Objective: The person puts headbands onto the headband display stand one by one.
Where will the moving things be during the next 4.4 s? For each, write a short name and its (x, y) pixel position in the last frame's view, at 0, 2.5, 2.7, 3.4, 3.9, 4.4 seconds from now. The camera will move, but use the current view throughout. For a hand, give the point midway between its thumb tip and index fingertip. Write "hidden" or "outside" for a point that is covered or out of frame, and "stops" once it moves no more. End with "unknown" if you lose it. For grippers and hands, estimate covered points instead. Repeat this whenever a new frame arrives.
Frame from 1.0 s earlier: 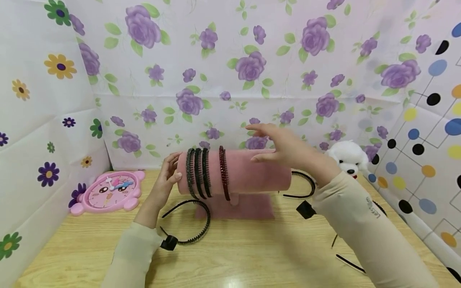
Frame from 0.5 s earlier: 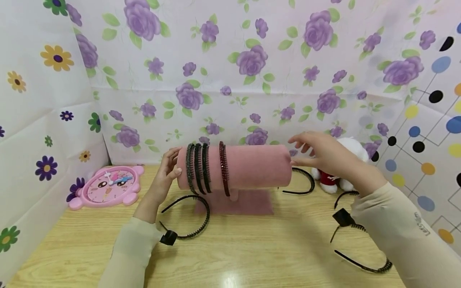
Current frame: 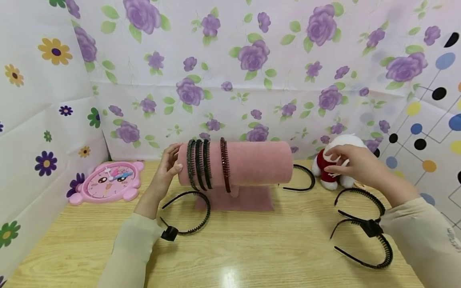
black toothed headband: (379, 204) (382, 206) (384, 205) (385, 193) (381, 185) (362, 174)
right hand: (319, 163) (372, 200) (373, 198) (373, 188) (372, 182) (353, 173)

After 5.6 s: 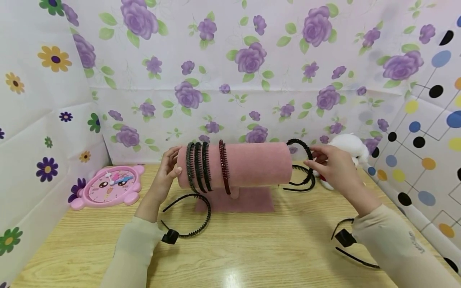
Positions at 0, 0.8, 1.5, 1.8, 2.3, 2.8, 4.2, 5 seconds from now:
black toothed headband: (310, 159) (294, 159) (292, 160) (290, 160) (287, 161) (284, 161) stops
right hand: (301, 154) (288, 153) (286, 157) (284, 157) (280, 156) (280, 154) (275, 158) (274, 159)

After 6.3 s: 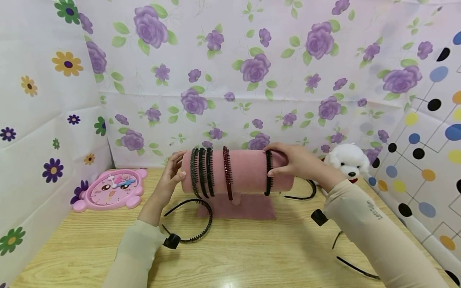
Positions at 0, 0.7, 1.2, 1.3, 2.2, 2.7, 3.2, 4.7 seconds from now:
black toothed headband: (269, 169) (260, 170) (255, 169) (254, 169) (249, 170) stops
right hand: (261, 162) (252, 161) (247, 160) (246, 160) (241, 159) (246, 155) (268, 144) (302, 174)

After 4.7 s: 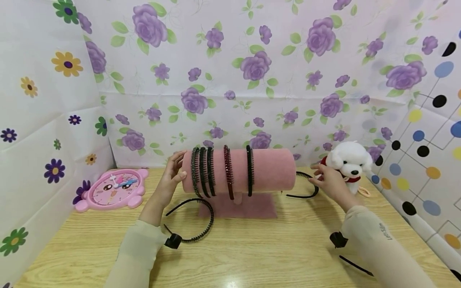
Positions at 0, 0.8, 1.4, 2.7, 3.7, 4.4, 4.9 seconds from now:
black toothed headband: (316, 184) (316, 184) (315, 184) (320, 175) (313, 167) (300, 163) (292, 165)
right hand: (304, 173) (307, 184) (309, 192) (312, 178) (307, 172) (296, 170) (289, 175)

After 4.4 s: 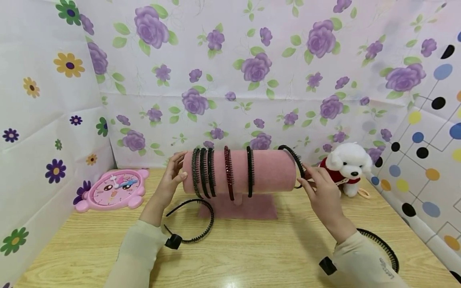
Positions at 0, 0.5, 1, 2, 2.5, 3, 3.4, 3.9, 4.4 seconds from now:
black toothed headband: (300, 164) (292, 166) (291, 168) (291, 168) (291, 168) (287, 169) (281, 168) (275, 169) (269, 169)
right hand: (296, 171) (290, 176) (290, 181) (286, 164) (280, 167) (277, 167) (272, 166) (266, 166) (260, 167)

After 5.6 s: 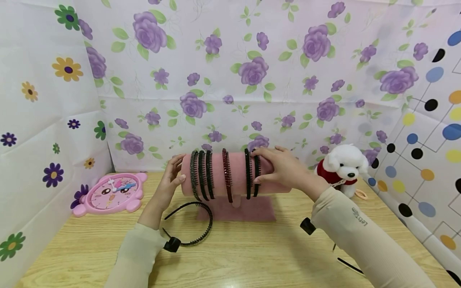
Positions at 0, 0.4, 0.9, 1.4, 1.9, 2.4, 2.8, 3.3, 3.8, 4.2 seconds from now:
right hand: (249, 168) (251, 164) (264, 163) (284, 176) (304, 189) (320, 201) (333, 206) (348, 222) (362, 234) (367, 236)

